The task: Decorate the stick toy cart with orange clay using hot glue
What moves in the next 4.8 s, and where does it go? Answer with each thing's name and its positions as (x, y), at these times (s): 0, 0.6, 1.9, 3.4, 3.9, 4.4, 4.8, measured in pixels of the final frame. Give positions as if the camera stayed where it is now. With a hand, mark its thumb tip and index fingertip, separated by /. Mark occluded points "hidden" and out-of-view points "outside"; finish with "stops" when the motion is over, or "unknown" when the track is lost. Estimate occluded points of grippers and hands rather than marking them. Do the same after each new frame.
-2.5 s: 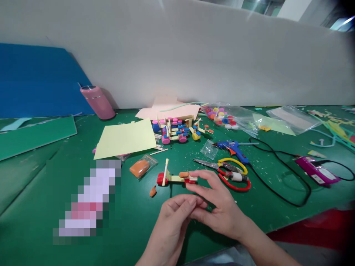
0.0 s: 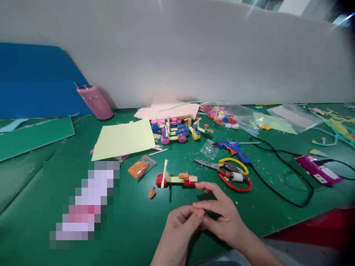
small flattened orange clay piece: (199, 211) hidden (199, 207) (195, 210) (195, 209) (195, 209) (197, 200)
left hand: (206, 211)/(209, 220) (203, 205)/(206, 211) (202, 206)/(206, 214) (203, 208)/(207, 215) (204, 208)/(206, 216) (203, 210)/(206, 219) (198, 198)/(201, 200)
right hand: (199, 216)/(192, 208) (196, 216)/(190, 200) (197, 211)/(190, 203) (197, 240)/(187, 206) (207, 226)/(190, 203) (211, 228)/(190, 201) (190, 216)/(187, 193)

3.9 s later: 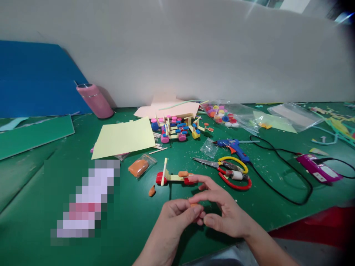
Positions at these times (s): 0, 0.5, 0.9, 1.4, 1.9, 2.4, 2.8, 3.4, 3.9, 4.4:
small flattened orange clay piece: (194, 206) (194, 206) (196, 198) (197, 205) stops
left hand: (203, 205)/(205, 213) (203, 208)/(205, 216) (197, 195)/(200, 197) (194, 202)/(202, 209) (191, 202)/(200, 205) (197, 204)/(202, 206) (199, 203)/(203, 209) (200, 205)/(203, 211) (196, 202)/(202, 208) (193, 203)/(201, 206)
right hand: (206, 223)/(190, 200) (210, 225)/(189, 199) (189, 214)/(186, 191) (194, 212)/(185, 202) (191, 215)/(185, 203) (192, 219)/(185, 201) (194, 213)/(187, 203) stops

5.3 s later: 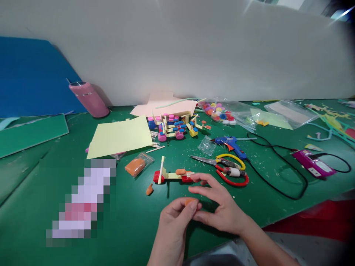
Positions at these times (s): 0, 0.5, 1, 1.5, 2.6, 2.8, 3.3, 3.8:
small flattened orange clay piece: (190, 201) (188, 198) (193, 200) (194, 202) (195, 201) (195, 200) (186, 194) (185, 192)
left hand: (198, 201)/(199, 203) (196, 198)/(197, 200) (191, 196)/(199, 201) (190, 197)/(197, 198) (194, 200)/(199, 207) (184, 194)/(194, 199) (182, 190)/(190, 188) (182, 194)/(189, 187)
right hand: (195, 215)/(188, 191) (202, 213)/(197, 189) (195, 210)/(190, 189) (191, 211)/(187, 199) (193, 211)/(186, 197) (193, 209)/(187, 196) (194, 213)/(189, 187) (193, 218)/(186, 190)

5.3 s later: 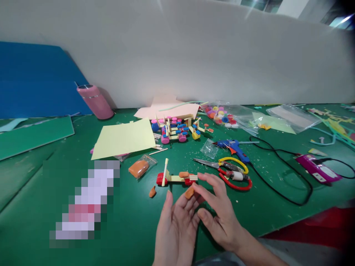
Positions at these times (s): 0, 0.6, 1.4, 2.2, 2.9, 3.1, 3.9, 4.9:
small flattened orange clay piece: (190, 193) (190, 197) (193, 197) (198, 191) (204, 199) (203, 197) (202, 198) (203, 181)
left hand: (175, 191)/(195, 185) (175, 192)/(198, 187) (176, 192)/(200, 188) (178, 190)/(204, 187) (188, 190)/(208, 198) (200, 194)/(207, 196) (201, 194)/(205, 197) (194, 189)/(200, 189)
right hand: (200, 213)/(192, 187) (199, 214)/(191, 191) (205, 208)/(194, 189) (204, 214)/(194, 196) (203, 205)/(198, 198) (203, 202)/(197, 195) (202, 206)/(197, 192) (202, 184)/(200, 178)

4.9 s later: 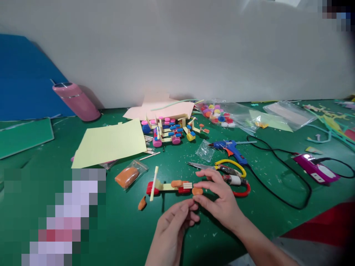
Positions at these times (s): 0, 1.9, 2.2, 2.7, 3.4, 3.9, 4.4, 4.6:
small flattened orange clay piece: (197, 191) hidden hidden (200, 216) (181, 209) stops
blue hot glue gun: (230, 149) (234, 147) (256, 135) (240, 172) (223, 188) (220, 186) (221, 187) (225, 187)
left hand: (188, 202)/(195, 201) (227, 165)/(221, 156) (227, 164)/(222, 158) (200, 219)/(205, 216) (181, 211)/(183, 210) stops
right hand: (197, 195)/(194, 188) (235, 152)/(234, 149) (252, 144)/(249, 144) (248, 189)/(243, 182) (232, 205)/(222, 187) (232, 205)/(223, 187) (233, 205)/(225, 190) (237, 206)/(228, 192)

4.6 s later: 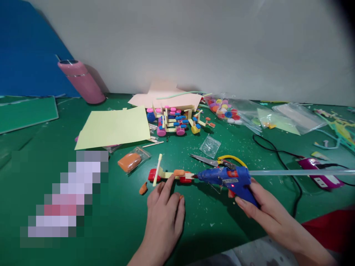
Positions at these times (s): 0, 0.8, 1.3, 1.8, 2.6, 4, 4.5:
right hand: (238, 200)/(229, 186) (242, 201)/(233, 192) (238, 199)/(231, 189) (233, 195)/(226, 186) (231, 193)/(225, 183) (233, 198)/(226, 189) (235, 199)/(228, 193)

